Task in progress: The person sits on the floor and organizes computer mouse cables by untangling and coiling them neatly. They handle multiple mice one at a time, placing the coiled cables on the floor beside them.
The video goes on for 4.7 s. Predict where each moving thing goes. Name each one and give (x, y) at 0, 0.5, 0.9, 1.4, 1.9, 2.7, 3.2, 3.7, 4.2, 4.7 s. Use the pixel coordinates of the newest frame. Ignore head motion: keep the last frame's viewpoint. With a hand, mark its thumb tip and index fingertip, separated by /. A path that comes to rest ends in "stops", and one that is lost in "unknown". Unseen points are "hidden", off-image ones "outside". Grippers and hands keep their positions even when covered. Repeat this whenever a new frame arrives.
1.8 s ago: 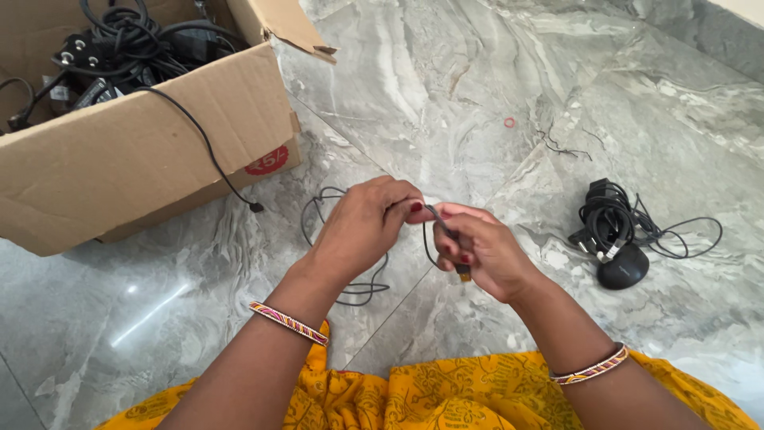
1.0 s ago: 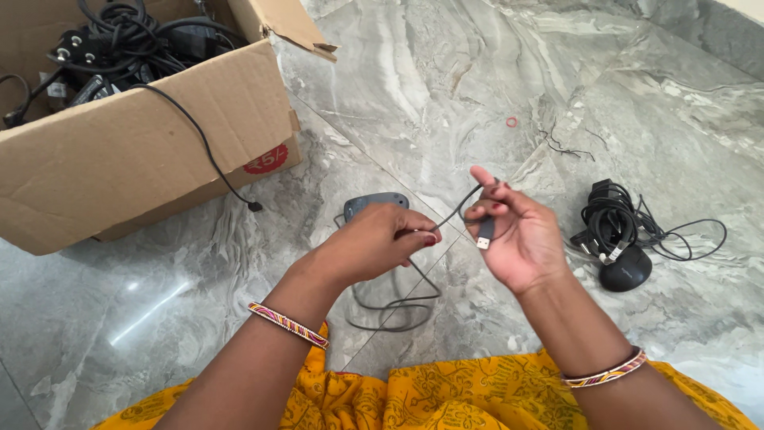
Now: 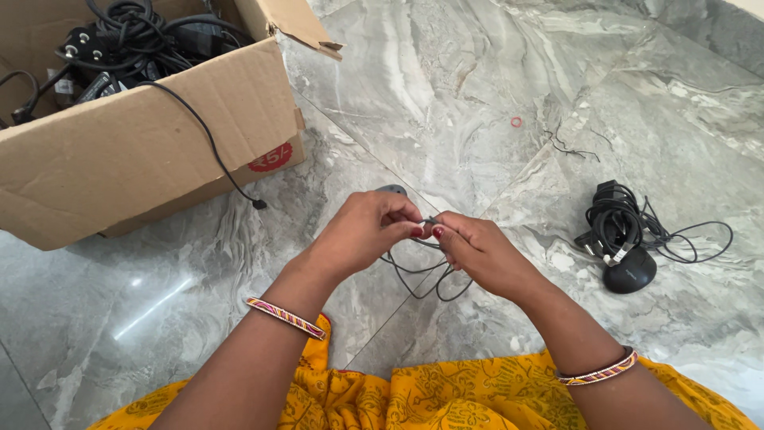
dark grey wired USB mouse with its cable: (392, 192) (391, 198) (389, 195) (370, 197) (362, 202) (373, 206) (394, 214) (363, 194) (364, 187) (367, 195)
left hand: (422, 230)/(418, 224) (388, 227)/(388, 220) (419, 221)/(406, 228) (427, 229)/(417, 237) (435, 227)/(426, 226) (433, 229)/(417, 253) (395, 191)/(401, 207) (423, 212)/(423, 208) (424, 208)/(427, 204) (429, 210)/(442, 208)
right hand: (440, 232)/(432, 246) (452, 218)/(436, 231) (440, 227)/(427, 250) (438, 231)/(422, 250) (439, 234)/(437, 259) (452, 208)/(435, 237) (470, 213)/(454, 222) (476, 188)/(472, 165) (438, 227)/(421, 225) (465, 214)/(454, 220)

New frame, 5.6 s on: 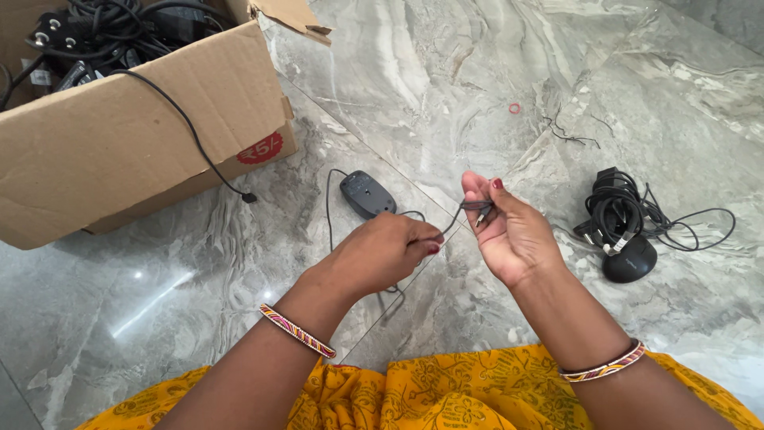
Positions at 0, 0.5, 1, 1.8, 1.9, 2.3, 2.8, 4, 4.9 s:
dark grey wired USB mouse with its cable: (368, 195) (363, 193) (350, 184) (361, 195) (361, 195) (362, 182) (367, 216) (363, 191) (360, 184)
left hand: (433, 251)/(433, 248) (431, 232)/(432, 229) (408, 212)/(405, 219) (427, 228)/(432, 242) (431, 236)/(415, 256) (409, 212)/(418, 208) (374, 184)/(387, 192) (313, 154)/(314, 149) (416, 202)/(420, 224)
right hand: (494, 184)/(488, 182) (443, 210)/(439, 182) (429, 224)/(407, 233) (489, 178)/(473, 170) (488, 177)/(474, 171) (443, 221)/(429, 197) (451, 202)/(425, 211) (509, 184)/(491, 188) (501, 166)/(477, 167)

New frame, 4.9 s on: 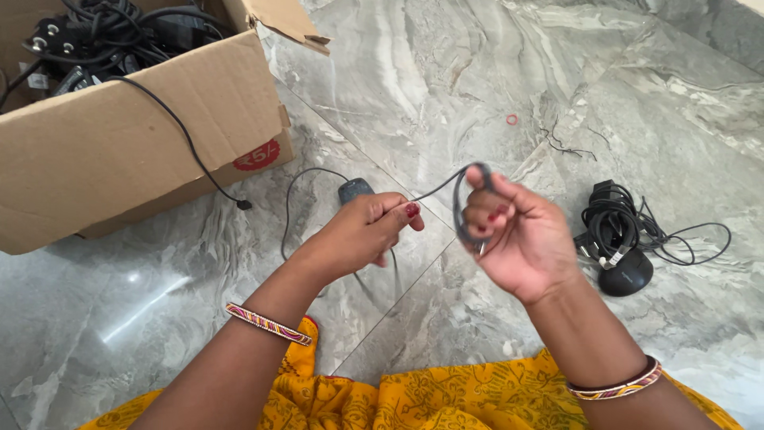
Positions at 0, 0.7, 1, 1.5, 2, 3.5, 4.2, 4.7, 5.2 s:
dark grey wired USB mouse with its cable: (357, 192) (361, 202) (361, 187) (357, 191) (354, 204) (361, 209) (372, 190) (370, 192) (367, 197)
left hand: (413, 211)/(417, 233) (436, 251)/(442, 248) (398, 213)/(400, 217) (407, 214)/(407, 224) (416, 264)/(404, 268) (417, 269)/(406, 275) (404, 220)/(406, 226) (408, 198)/(406, 222) (409, 193)/(412, 225)
right hand: (499, 176)/(475, 177) (470, 202)/(460, 185) (433, 236)/(400, 236) (465, 195)/(430, 188) (492, 195)/(487, 188) (462, 204)/(450, 191) (423, 236)/(399, 245) (427, 221)/(410, 232) (427, 226)/(420, 213)

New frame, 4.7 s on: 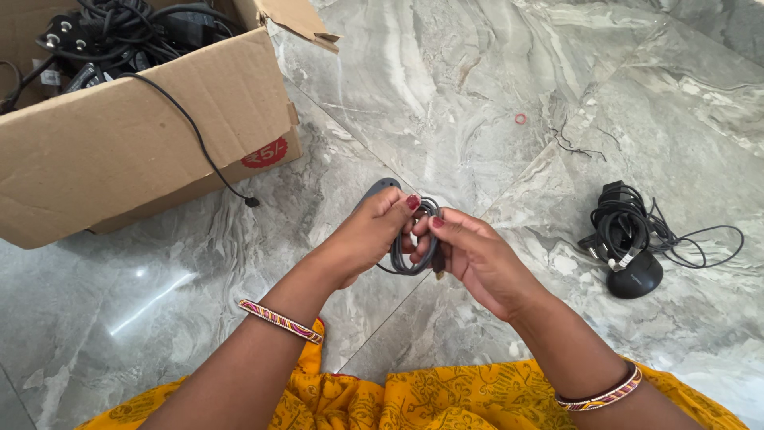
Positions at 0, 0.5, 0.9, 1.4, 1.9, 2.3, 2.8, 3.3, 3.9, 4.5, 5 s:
dark grey wired USB mouse with its cable: (381, 191) (377, 197) (405, 224) (401, 250) (451, 243) (435, 250) (439, 260) (447, 258) (434, 262) stops
left hand: (418, 198)/(415, 221) (419, 193)/(422, 225) (406, 174)/(409, 206) (386, 160)/(387, 195) (397, 176)/(389, 213) (418, 204)/(405, 241) (409, 193)/(401, 227) (418, 194)/(410, 228) (419, 199)/(415, 228) (423, 203)/(415, 218) (415, 196)/(407, 218)
right hand: (438, 221)/(420, 232) (438, 226)/(430, 213) (422, 274)/(397, 229) (434, 254)/(433, 254) (476, 225)/(466, 219) (462, 255)/(438, 227) (436, 226)/(422, 224) (442, 234)/(431, 222) (427, 237)/(424, 218) (435, 236)/(429, 199) (414, 240)/(424, 212)

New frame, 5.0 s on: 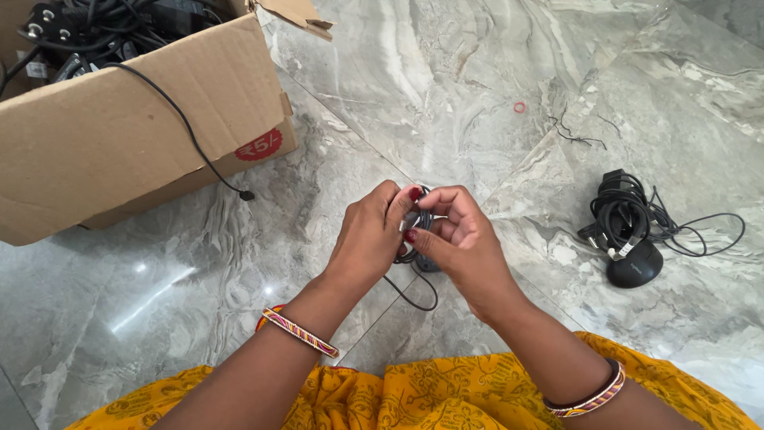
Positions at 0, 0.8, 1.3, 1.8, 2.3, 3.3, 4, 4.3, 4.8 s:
dark grey wired USB mouse with its cable: (426, 257) (433, 249) (444, 255) (443, 253) (444, 249) (451, 249) (448, 253) (446, 252) (441, 261)
left hand: (412, 190)/(405, 212) (434, 211)/(428, 221) (425, 220)/(415, 215) (415, 197)/(409, 211) (415, 186)/(406, 205) (387, 178)/(387, 185) (404, 220)/(417, 210) (409, 212)/(416, 208) (355, 168)/(366, 162)
right hand: (411, 235)/(422, 206) (458, 207)/(448, 201) (449, 211)/(448, 185) (437, 217)/(439, 198) (459, 202)/(459, 189) (462, 212)/(450, 199) (439, 223)/(426, 207) (440, 210)/(437, 206) (424, 260)/(414, 229)

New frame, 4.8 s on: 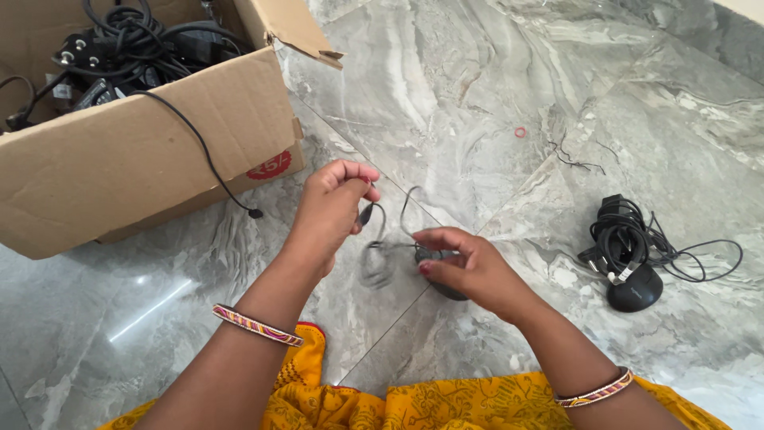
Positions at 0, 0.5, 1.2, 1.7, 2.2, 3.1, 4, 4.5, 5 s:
dark grey wired USB mouse with its cable: (444, 274) (445, 256) (477, 212) (457, 204) (467, 193) (467, 202) (469, 202) (471, 201) (468, 207)
left hand: (363, 185)/(373, 179) (330, 192)/(336, 187) (336, 151)/(352, 136) (353, 161)/(377, 134) (311, 157)/(331, 115) (386, 232)/(411, 215) (434, 284)/(435, 283) (429, 288)/(426, 284) (417, 270)/(400, 267)
right hand: (427, 272)/(418, 243) (442, 278)/(445, 234) (495, 222)/(504, 210) (385, 279)/(388, 226) (456, 229)/(455, 223) (449, 224)/(432, 236) (510, 212)/(481, 200) (440, 245)/(428, 218) (439, 270)/(413, 285)

